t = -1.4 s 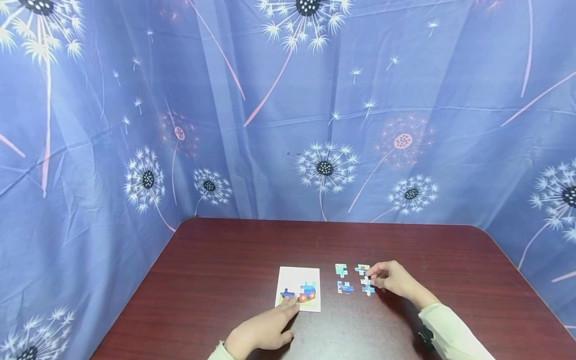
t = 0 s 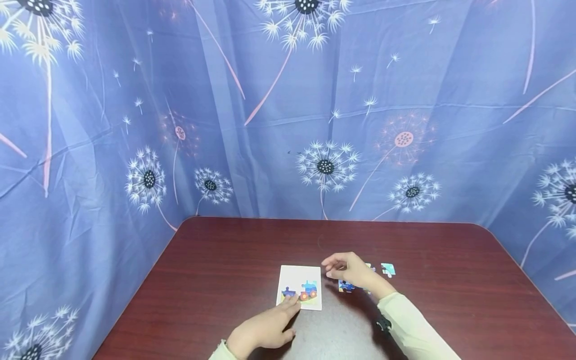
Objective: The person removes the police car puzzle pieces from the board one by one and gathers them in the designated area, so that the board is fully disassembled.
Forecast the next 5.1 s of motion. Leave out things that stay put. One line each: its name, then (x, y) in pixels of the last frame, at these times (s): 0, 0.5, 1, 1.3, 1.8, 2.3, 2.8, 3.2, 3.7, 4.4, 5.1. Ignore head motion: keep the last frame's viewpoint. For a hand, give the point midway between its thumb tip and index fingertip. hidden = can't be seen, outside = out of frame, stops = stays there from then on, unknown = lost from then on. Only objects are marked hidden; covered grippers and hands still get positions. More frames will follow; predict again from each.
light blue puzzle piece: (310, 287) (310, 287) (309, 287) (309, 286) (310, 285) (315, 282) (343, 278) (367, 273) (387, 281) (391, 286) (392, 286)
right hand: (328, 270) (313, 280) (313, 287) (313, 287) (314, 283) (319, 278) (345, 274) (371, 269) (389, 277) (396, 283) (396, 283)

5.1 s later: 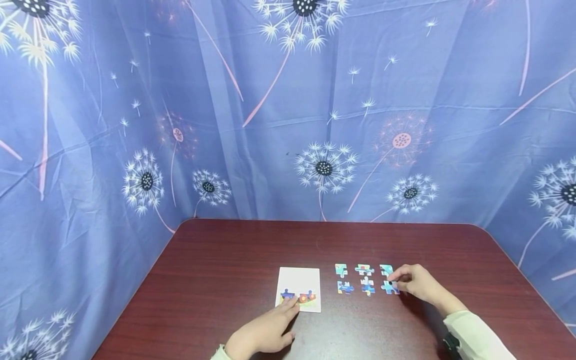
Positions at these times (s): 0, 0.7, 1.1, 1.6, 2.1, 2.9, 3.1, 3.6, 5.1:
dark blue and yellow corner puzzle piece: (285, 297) (285, 297) (285, 297) (285, 297) (285, 297) (289, 299) (289, 298) (289, 298) (347, 294)
left hand: (300, 322) (303, 322) (305, 324) (314, 327) stops
right hand: (395, 284) (393, 278) (371, 272) (337, 267) (310, 277) (293, 292) (293, 292) (293, 291) (352, 286)

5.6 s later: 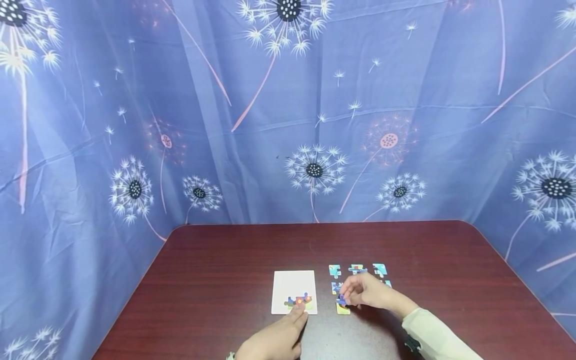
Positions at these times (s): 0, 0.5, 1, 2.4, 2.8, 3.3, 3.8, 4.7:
red, blue and yellow edge puzzle piece: (296, 301) (296, 301) (296, 301) (296, 301) (294, 300) (294, 301) (294, 300) (324, 292)
right hand: (348, 299) (346, 300) (346, 300) (298, 289) (294, 296) (294, 297) (295, 298) (325, 285)

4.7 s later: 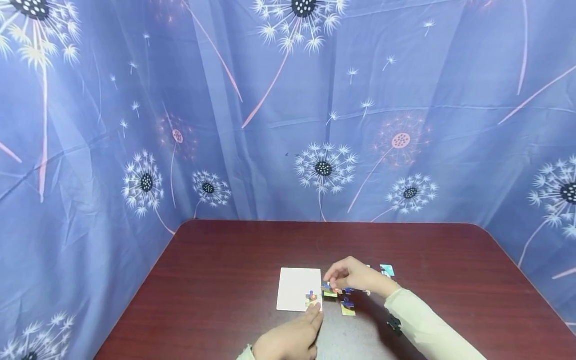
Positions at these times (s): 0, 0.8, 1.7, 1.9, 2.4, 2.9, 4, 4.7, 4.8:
red, blue and yellow edge puzzle piece: (331, 291) (371, 305) (373, 308) stops
left hand: (322, 332) (323, 333) (323, 334) (323, 334) (322, 328) (304, 314) (291, 294) stops
right hand: (333, 285) (374, 300) (373, 302) (373, 302) (368, 292) (344, 287) (314, 298) stops

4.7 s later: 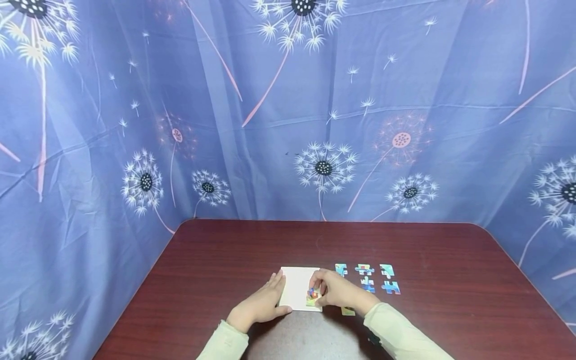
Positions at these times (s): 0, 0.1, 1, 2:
orange and yellow corner puzzle piece: (313, 298) (313, 298) (335, 293) (397, 304)
right hand: (317, 297) (318, 296) (338, 287) (399, 296)

